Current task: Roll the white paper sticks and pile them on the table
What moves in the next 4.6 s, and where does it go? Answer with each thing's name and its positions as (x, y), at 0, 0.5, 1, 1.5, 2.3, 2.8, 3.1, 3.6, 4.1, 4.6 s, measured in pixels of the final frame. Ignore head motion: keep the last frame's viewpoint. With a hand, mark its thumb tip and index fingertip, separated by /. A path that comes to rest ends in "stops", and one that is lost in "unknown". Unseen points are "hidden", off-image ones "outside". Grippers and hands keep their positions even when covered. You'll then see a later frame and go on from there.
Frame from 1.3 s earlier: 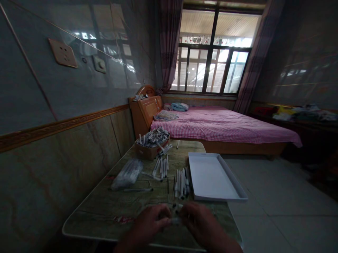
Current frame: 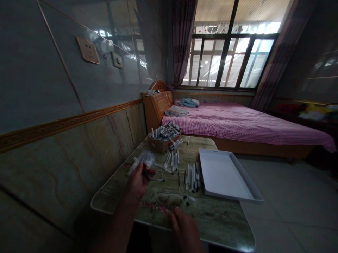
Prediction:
white translucent pen: (142, 169) (168, 183) (183, 178) (184, 179) stops
white translucent pen: (163, 168) (163, 168) (163, 168) (163, 168) (163, 168) (163, 168) (163, 168) (164, 168) (169, 175) (167, 181)
left hand: (144, 163)/(145, 167) (174, 183)/(170, 178) (185, 182)/(181, 172) (194, 186)/(190, 175) (184, 190)/(182, 176) (180, 187)/(182, 174) (185, 180)/(187, 174) (165, 172)/(170, 171) (170, 176)/(174, 177) (169, 186)/(178, 184)
right hand: (168, 214)/(171, 225) (200, 202)/(198, 203) (205, 197)/(201, 204) (203, 199)/(199, 204) (205, 198)/(200, 203) (205, 198)/(200, 203) (205, 198)/(199, 203) (204, 198)/(200, 203) (205, 199)/(200, 201) (189, 209)/(184, 205)

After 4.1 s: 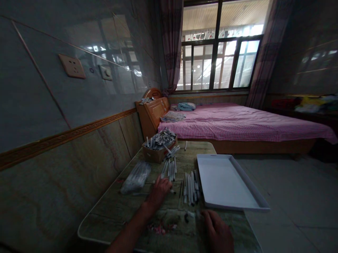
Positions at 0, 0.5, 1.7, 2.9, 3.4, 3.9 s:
white translucent pen: (165, 187) (162, 195) (169, 203) (168, 206) (164, 205) (165, 204)
left hand: (167, 188)/(172, 189) (165, 200)/(175, 197) (173, 200)/(176, 202) (169, 202)/(170, 203) stops
right hand: (205, 212)/(201, 215) (189, 226)/(183, 222) (183, 216)/(181, 222) (189, 216)/(188, 216) (191, 217)/(187, 217) (184, 212)/(183, 217)

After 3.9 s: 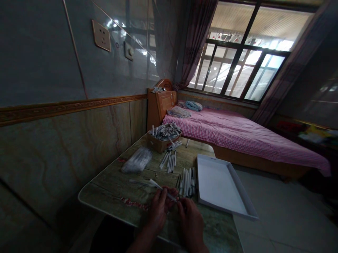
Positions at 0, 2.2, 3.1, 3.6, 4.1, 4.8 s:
white translucent pen: (164, 190) (183, 205) (164, 188) (167, 191) (166, 187) (161, 182)
left hand: (168, 188)/(167, 190) (189, 211)/(189, 211) (167, 184)/(166, 192) unknown
right hand: (180, 201)/(178, 206) (192, 204)/(191, 213) (167, 203)/(162, 198) (168, 203)/(165, 207) (161, 203)/(159, 212) (186, 209)/(184, 214)

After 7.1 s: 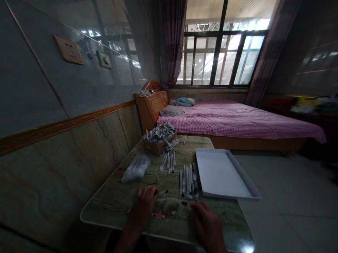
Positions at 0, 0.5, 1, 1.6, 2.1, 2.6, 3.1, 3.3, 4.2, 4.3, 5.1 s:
white translucent pen: (156, 194) (170, 205) (171, 197) (169, 195) (169, 196) (168, 196) (168, 195) (167, 194) (168, 197) (168, 196) (170, 201)
left hand: (155, 195)/(158, 195) (169, 207)/(174, 207) (161, 192)/(158, 186) (165, 187)/(164, 190) (165, 189)/(163, 191) (165, 189)/(162, 191) (163, 189)/(162, 191) (161, 189)/(161, 191) (162, 188)/(162, 190) (161, 188)/(161, 190) (167, 190)/(168, 185)
right hand: (196, 213)/(190, 208) (189, 208)/(185, 211) (190, 197)/(185, 207) (186, 201)/(184, 208) (188, 201)/(185, 206) (186, 202)/(184, 206) (190, 204)/(187, 202) (188, 207)/(184, 208) (202, 223)/(200, 229) (208, 226)/(207, 232) (206, 210)/(209, 219)

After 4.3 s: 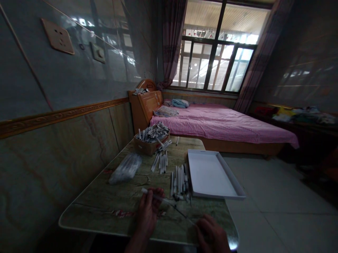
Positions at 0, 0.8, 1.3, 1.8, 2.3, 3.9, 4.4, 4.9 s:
white translucent pen: (158, 197) (160, 202) (174, 210) (160, 203) (145, 192) (169, 181) stops
left hand: (152, 189)/(152, 191) (158, 191)/(159, 186) (173, 223)/(178, 197) (160, 191)/(162, 193) (145, 177)/(146, 187) (169, 180)/(171, 175) (167, 168)/(166, 167) (165, 169)/(161, 171)
right hand: (197, 226)/(196, 232) (196, 211)/(198, 219) (176, 212)/(176, 219) (165, 208)/(159, 223) (158, 212)/(159, 225) (192, 203)/(186, 206) unknown

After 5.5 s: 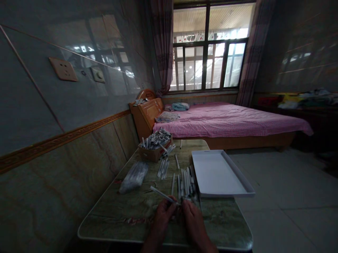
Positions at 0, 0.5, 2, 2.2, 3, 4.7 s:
white translucent pen: (164, 195) (164, 196) (162, 198) (162, 198) (163, 198) (152, 198)
left hand: (177, 202)/(175, 202) (173, 198)/(175, 201) (171, 198)/(172, 201) (171, 198)/(172, 201) (168, 197)/(169, 199) (159, 196)/(162, 200)
right hand: (184, 199)/(180, 213) (180, 202)/(182, 215) (179, 203)/(179, 205) (180, 200)/(182, 212) (184, 206)/(184, 204) (200, 217)/(200, 224)

